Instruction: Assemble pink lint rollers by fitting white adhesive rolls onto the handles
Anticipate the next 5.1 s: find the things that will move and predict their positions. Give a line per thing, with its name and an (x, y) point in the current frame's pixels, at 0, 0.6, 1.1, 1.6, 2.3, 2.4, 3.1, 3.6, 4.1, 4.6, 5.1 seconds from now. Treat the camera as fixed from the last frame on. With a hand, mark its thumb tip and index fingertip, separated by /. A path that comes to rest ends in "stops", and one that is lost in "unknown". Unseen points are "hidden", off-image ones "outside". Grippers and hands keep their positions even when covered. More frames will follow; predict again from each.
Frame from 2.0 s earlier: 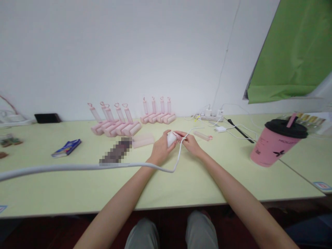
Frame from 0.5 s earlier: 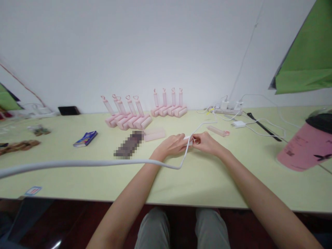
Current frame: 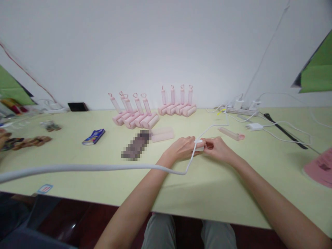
white adhesive roll: (198, 146) (195, 142) (198, 143) (194, 140) stops
pink roller core: (206, 145) (205, 146) (217, 128) (227, 122) stops
left hand: (202, 153)/(202, 145) (199, 151)/(199, 139) (199, 149)/(206, 140) (196, 147)/(194, 139) (196, 147)/(195, 140) (196, 147)/(195, 140) (196, 148)/(195, 139) stops
right hand: (205, 149)/(203, 152) (202, 149)/(196, 147) (217, 134)/(215, 132) (200, 142)/(196, 136) (201, 142)/(197, 137) (201, 142)/(197, 137) (201, 142)/(197, 137) (204, 144)/(199, 138) stops

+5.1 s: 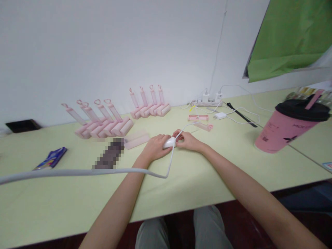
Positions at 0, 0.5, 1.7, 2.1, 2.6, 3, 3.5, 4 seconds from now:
white adhesive roll: (170, 142) (169, 142) (171, 129) (171, 131) (170, 132) (171, 130) (172, 132) (172, 134)
left hand: (172, 147)/(171, 140) (172, 147)/(170, 139) (158, 131)/(159, 127) (159, 131)/(159, 125) (159, 131)/(160, 125) (156, 131)/(157, 125) (159, 138)/(159, 132) (156, 134)/(158, 129)
right hand: (176, 145)/(173, 138) (176, 143)/(171, 138) (180, 134)/(177, 126) (179, 136)/(176, 127) (178, 137)/(176, 128) (179, 135)/(178, 126) (181, 134)/(180, 127) (190, 127)/(188, 125)

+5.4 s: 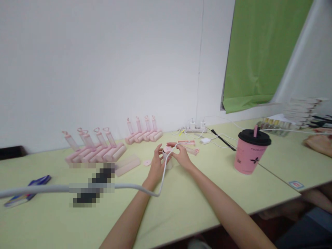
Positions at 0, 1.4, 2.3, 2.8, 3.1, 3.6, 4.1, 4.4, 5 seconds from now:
white adhesive roll: (167, 154) (168, 157) (165, 158) (169, 157) (169, 156) (169, 155) (171, 155) (171, 155) (159, 151)
round pink end cap: (147, 163) (147, 163) (147, 163) (153, 158) (157, 156) (163, 151) (170, 151) hidden hidden
left hand: (170, 157)/(162, 145) (171, 162)/(168, 151) (163, 153)/(166, 157) (161, 155)/(160, 155) (151, 164)/(152, 164) (164, 155)/(162, 147) (170, 160)/(171, 148) (170, 161)/(172, 149) (156, 151)/(149, 146)
right hand: (170, 151)/(168, 144) (170, 157)/(168, 148) (169, 163)/(165, 152) (168, 164)/(166, 152) (168, 164)/(167, 152) (168, 163)/(168, 157) (169, 161)/(169, 157) (169, 161)/(169, 157) (178, 156)/(176, 150)

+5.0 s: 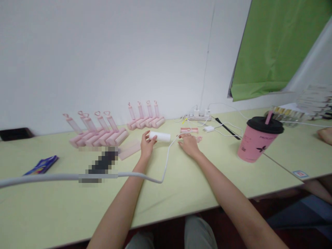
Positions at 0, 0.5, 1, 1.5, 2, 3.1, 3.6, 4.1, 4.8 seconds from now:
white adhesive roll: (160, 137) (159, 138) (161, 141) (162, 143) (162, 143) (167, 142) (160, 141) stops
pink lint roller handle: (197, 138) (186, 137) (184, 140) (184, 140) (183, 142) (173, 137) (174, 138) (173, 140) (173, 141)
left hand: (157, 136)/(150, 132) (156, 137)/(151, 136) (157, 140)/(152, 138) (161, 146)/(157, 141) (162, 147)/(158, 139) (169, 145)/(169, 135) (172, 147)/(170, 136) (173, 148)/(172, 138) (173, 146)/(171, 140)
right hand: (180, 142)/(178, 137) (190, 140)/(188, 136) (192, 136)/(191, 134) (199, 139)/(195, 137) (192, 136)/(190, 134) (169, 143)/(167, 139) (176, 133)/(173, 137) (177, 133)/(170, 136) (173, 136)/(171, 138)

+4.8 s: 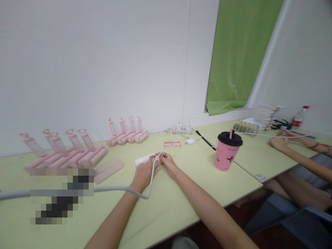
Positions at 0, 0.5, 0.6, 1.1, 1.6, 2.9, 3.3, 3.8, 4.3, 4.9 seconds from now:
pink lint roller handle: (157, 158) (160, 167) (161, 167) (163, 170) (157, 169) stops
left hand: (157, 164)/(156, 158) (161, 169)/(160, 167) (162, 170)/(161, 169) (164, 172)/(161, 172) (162, 172)/(160, 173) (155, 174)/(153, 176) (155, 174)/(153, 176) (156, 174)/(154, 175) (153, 173)/(151, 176) (154, 172)/(151, 175)
right hand: (158, 154)/(156, 156) (161, 170)/(163, 169) (163, 172)/(165, 171) (164, 172)/(171, 175) (162, 174)/(169, 175) (160, 171)/(163, 171) (161, 170)/(162, 171) (161, 170)/(162, 171) (160, 170)/(160, 171) (159, 168)/(161, 170)

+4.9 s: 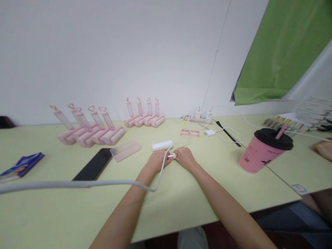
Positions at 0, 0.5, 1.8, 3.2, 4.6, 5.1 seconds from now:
white adhesive roll: (162, 145) (162, 145) (162, 145) (161, 146) (163, 139) (170, 145)
pink lint roller handle: (172, 156) (175, 155) (174, 156) (178, 151) (185, 146) (185, 146)
left hand: (169, 158)/(166, 160) (172, 157)/(169, 158) (173, 158)/(170, 160) (173, 153)/(174, 149) (163, 145)/(160, 140) (169, 151)/(165, 144)
right hand: (175, 155)/(176, 157) (178, 153)/(179, 155) (177, 156)/(178, 157) (178, 149)/(180, 152) (196, 138)/(198, 130) (201, 135)/(199, 133)

